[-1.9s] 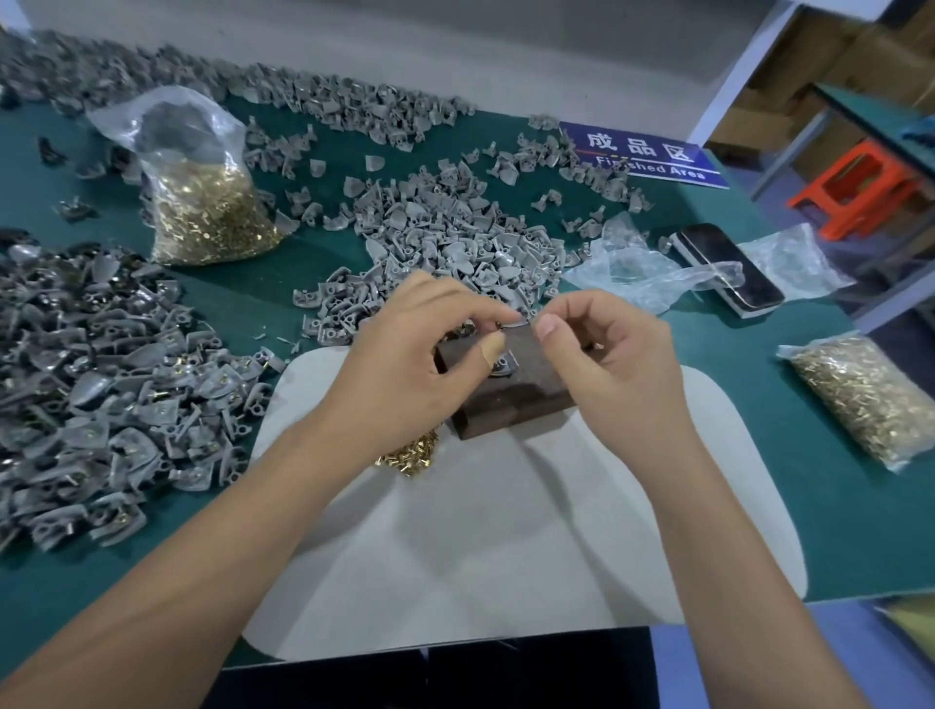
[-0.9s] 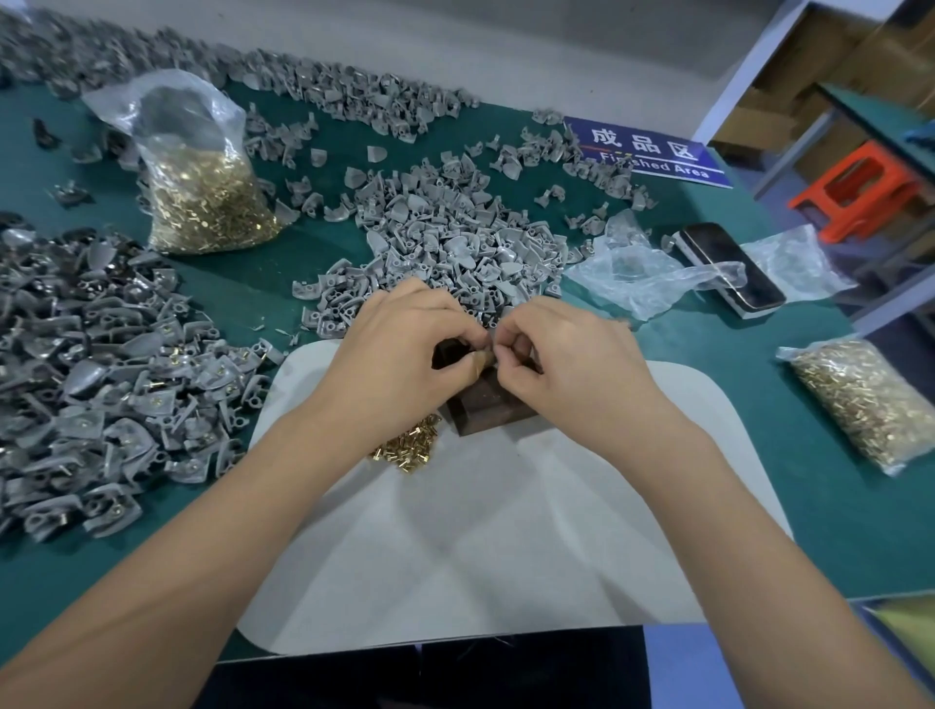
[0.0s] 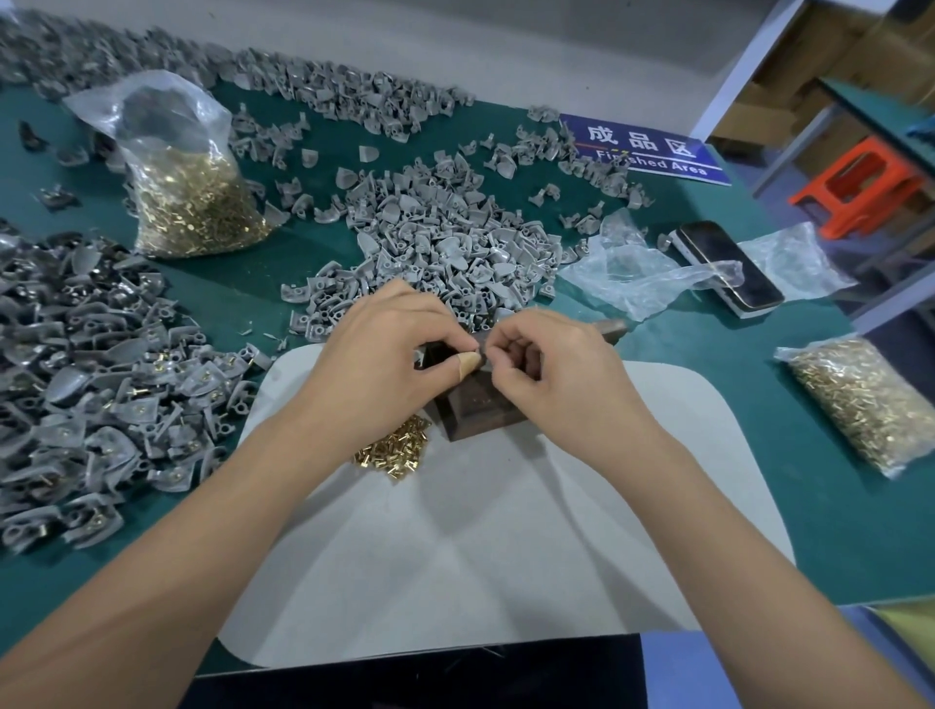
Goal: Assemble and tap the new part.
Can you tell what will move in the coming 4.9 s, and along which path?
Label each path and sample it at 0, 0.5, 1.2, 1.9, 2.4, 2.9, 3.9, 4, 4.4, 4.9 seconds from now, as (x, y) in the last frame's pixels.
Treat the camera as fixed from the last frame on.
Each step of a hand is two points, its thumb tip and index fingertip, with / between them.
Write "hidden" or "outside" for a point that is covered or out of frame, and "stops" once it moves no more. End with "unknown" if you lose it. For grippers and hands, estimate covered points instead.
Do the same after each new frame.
hammer with wooden handle: (609, 332) (609, 332) (609, 332) (620, 383) (581, 347) (591, 309) (547, 352) (583, 323) (591, 314) (624, 326)
right hand: (494, 355)/(493, 357) (497, 353)/(498, 357) (490, 348)/(488, 353) (609, 393)/(625, 380) (602, 367)/(582, 354) (619, 329)/(587, 308) (569, 369)/(547, 358) (615, 344)/(595, 334) (618, 331)/(592, 320) (645, 349)/(632, 322)

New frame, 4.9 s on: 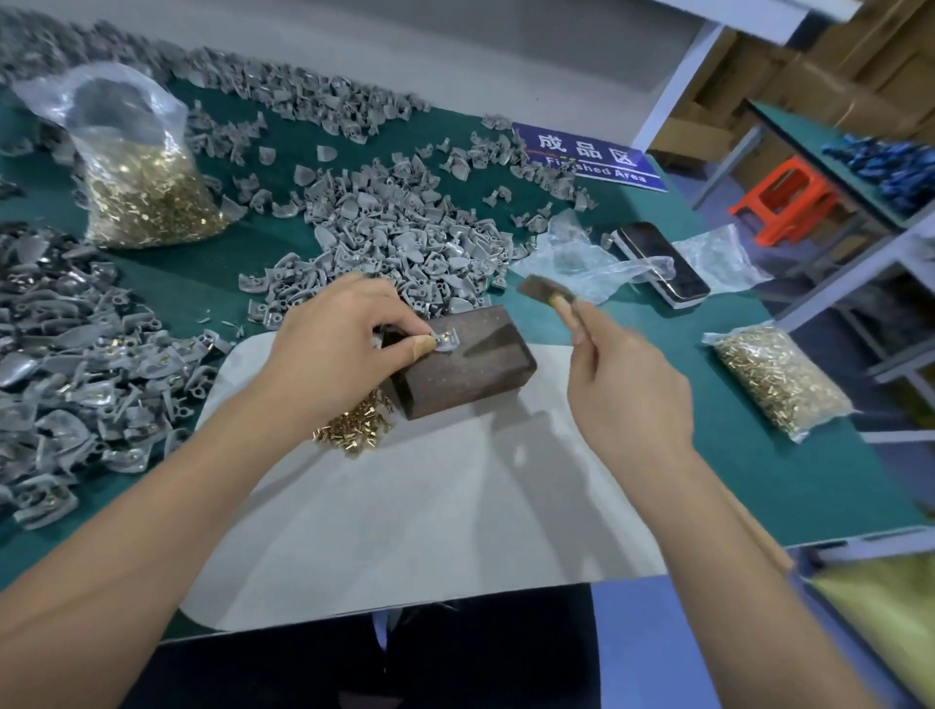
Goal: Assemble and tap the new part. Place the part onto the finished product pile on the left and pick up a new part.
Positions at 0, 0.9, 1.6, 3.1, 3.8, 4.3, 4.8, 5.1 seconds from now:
hammer with wooden handle: (562, 307) (583, 413) stops
small grey plastic part: (446, 339) (78, 390) hidden hidden hidden hidden hidden hidden
small grey plastic part: hidden hidden hidden (351, 323) (355, 311) (370, 319) (384, 321) (388, 326)
left hand: (440, 340)/(433, 338) (101, 386)/(92, 379) (224, 311)/(231, 299) (335, 330)/(354, 311) (348, 316)/(349, 306) (360, 323)/(362, 314) (375, 321)/(372, 315) (379, 328)/(369, 316)
right hand: (582, 328)/(572, 306) (214, 331)/(247, 358) (364, 249)/(385, 279) (388, 399)/(380, 381) (374, 370)/(376, 367) (446, 307)/(433, 284) (522, 320)/(516, 306) (525, 333)/(517, 318)

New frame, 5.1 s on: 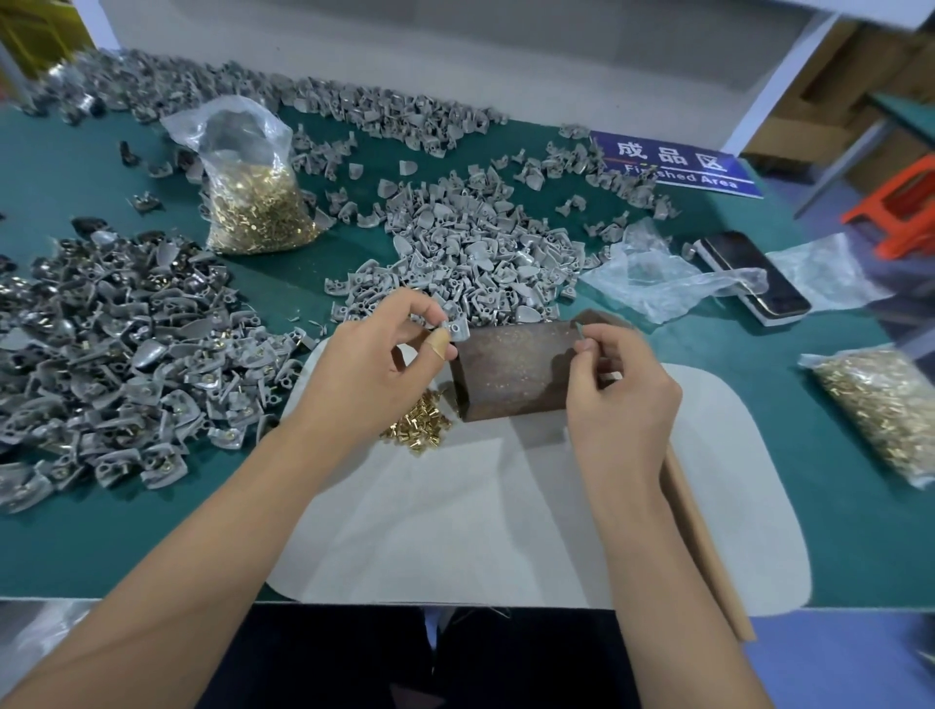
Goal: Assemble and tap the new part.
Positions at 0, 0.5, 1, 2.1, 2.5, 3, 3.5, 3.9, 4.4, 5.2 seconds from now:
hammer with wooden handle: (681, 490) (681, 490) (681, 490) (681, 490) (681, 490) (681, 490) (681, 490) (681, 490) (663, 434) (625, 312)
small grey plastic part: (456, 330) (503, 349) (505, 348) (505, 345) (503, 344) (506, 345) (502, 341) (505, 343) (512, 343) (514, 344)
left hand: (447, 332)/(439, 321) (488, 347)/(489, 344) (503, 347)/(500, 343) (499, 346)/(501, 341) (499, 342)/(497, 342) (498, 344)/(498, 343) (490, 350)/(492, 345) (498, 341)/(495, 343) stops
right hand: (593, 344)/(585, 328) (567, 334)/(571, 327) (511, 341)/(507, 338) (513, 338)/(506, 332) (510, 336)/(505, 330) (513, 335)/(511, 333) (509, 330)/(497, 330) (521, 342)/(514, 354) (584, 310)/(577, 317) (605, 323)/(615, 317)

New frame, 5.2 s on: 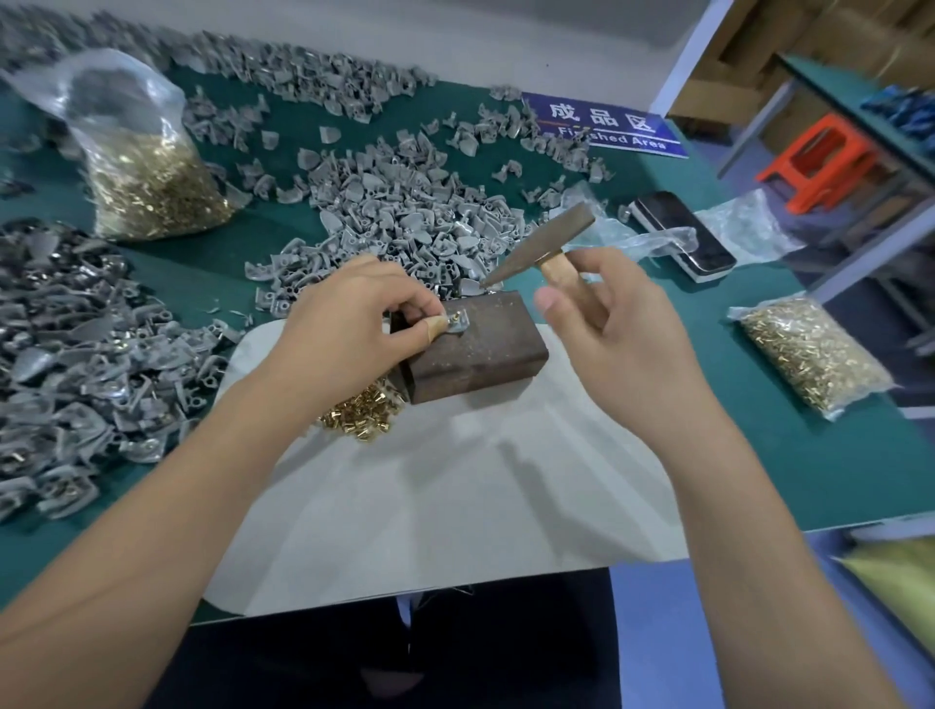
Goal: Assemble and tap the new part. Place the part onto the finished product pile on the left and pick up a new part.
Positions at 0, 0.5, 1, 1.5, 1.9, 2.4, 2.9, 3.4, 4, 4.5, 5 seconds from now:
hammer with wooden handle: (564, 278) (511, 278) (515, 259) (504, 272) (540, 268) (503, 298) (487, 316) (495, 330) (526, 385) stops
small grey plastic part: (457, 320) (456, 319) (454, 320) (454, 322) (454, 321) (454, 321) (450, 320) (455, 325) (429, 310) (106, 336) hidden
left hand: (446, 320)/(441, 322) (444, 318)/(442, 319) (444, 321)/(441, 322) (445, 319)/(444, 316) (445, 320)/(442, 314) (443, 321)/(439, 319) (435, 321)/(433, 321) (441, 324)/(436, 324) (415, 311)/(415, 310) (79, 342)/(84, 340) (265, 422)/(263, 408)
right hand: (547, 291)/(556, 284) (523, 273)/(534, 322) (524, 262)/(542, 312) (516, 269)/(540, 315) (558, 280)/(542, 286) (523, 317)/(516, 299) (508, 342)/(498, 302) (509, 340)/(510, 309) (446, 314)/(439, 311) (134, 329)/(136, 336) (312, 317)/(316, 329)

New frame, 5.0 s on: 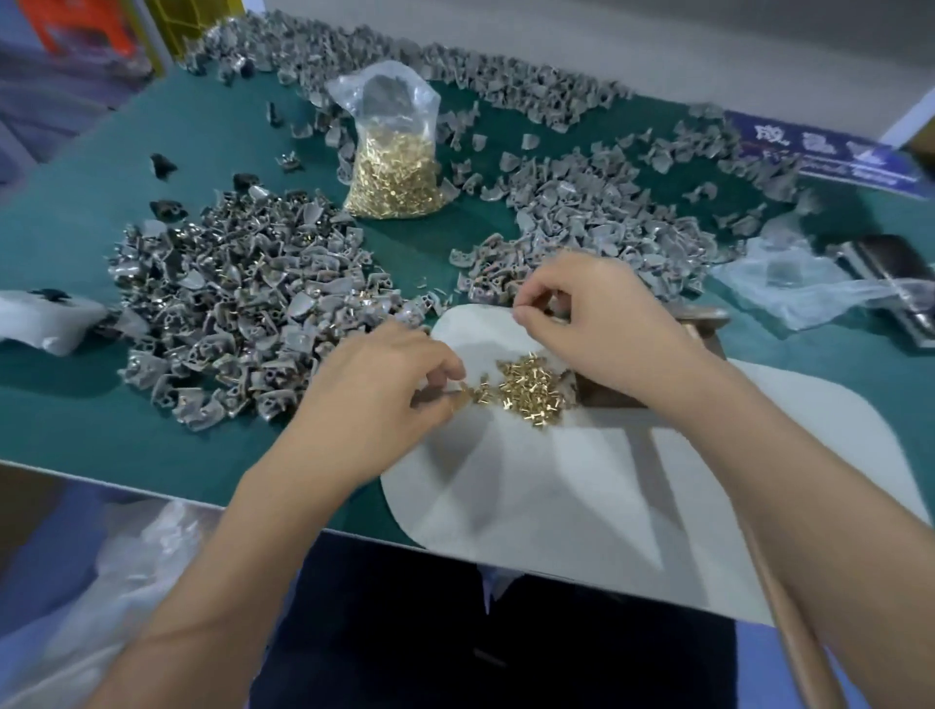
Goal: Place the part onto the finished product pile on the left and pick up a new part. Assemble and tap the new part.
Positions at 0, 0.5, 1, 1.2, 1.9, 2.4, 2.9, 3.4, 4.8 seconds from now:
left hand: (463, 391)/(461, 378) (487, 369)/(477, 371) (577, 283)/(587, 292) (611, 236)/(614, 268) (555, 260)/(547, 255) (575, 260)/(572, 254) (606, 320)/(610, 316) (597, 322)/(609, 317) (594, 333)/(611, 330)
right hand: (518, 307)/(518, 318) (573, 338)/(571, 341) (602, 302)/(601, 288) (625, 252)/(628, 238) (646, 263)/(643, 262) (661, 251)/(653, 247) (637, 311)/(640, 313) (617, 321)/(619, 318) (624, 328)/(615, 323)

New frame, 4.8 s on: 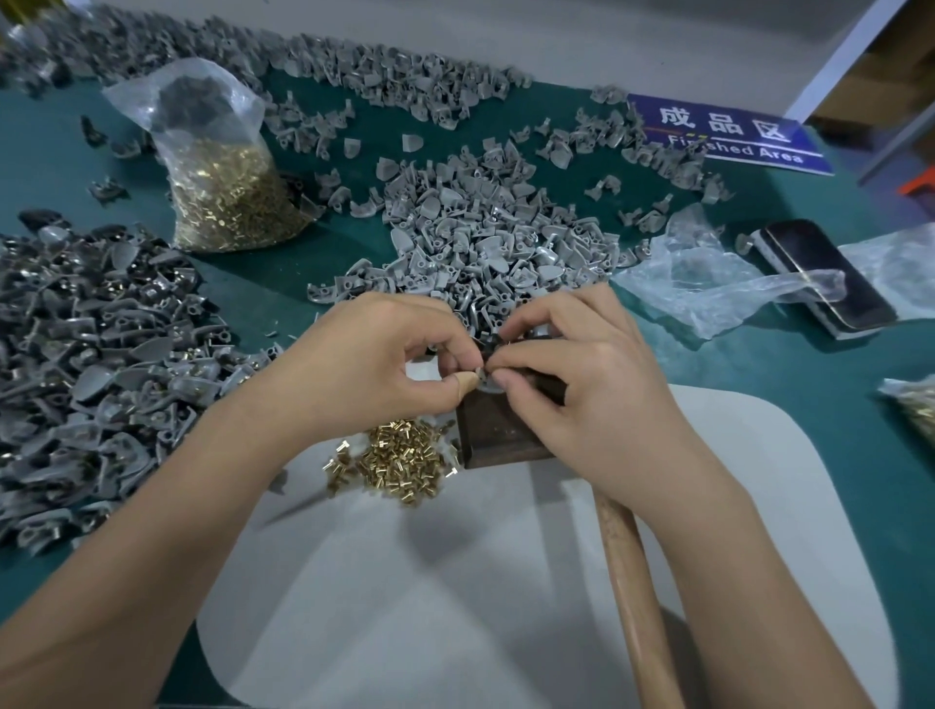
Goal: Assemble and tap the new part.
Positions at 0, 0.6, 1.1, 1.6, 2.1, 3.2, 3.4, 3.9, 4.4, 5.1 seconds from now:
hammer with wooden handle: (622, 548) (622, 548) (622, 548) (622, 548) (610, 356) (563, 340) (570, 327) (575, 321) (616, 356) (591, 374)
left hand: (467, 380)/(483, 377) (477, 381)/(473, 386) (478, 379)/(475, 379) (477, 384)/(471, 382) (481, 385)/(477, 387) (483, 369)/(485, 366) (485, 368)/(486, 367) (482, 367)/(483, 367) (487, 370)/(486, 367) (473, 376)/(474, 373)
right hand: (500, 372)/(491, 365) (506, 375)/(507, 382) (504, 371)/(498, 384) (495, 365)/(489, 366) (610, 368)/(621, 374) (563, 358)/(572, 385) (570, 349)/(568, 354) (580, 341)/(581, 358) (632, 395)/(609, 367) (601, 404)/(596, 363)

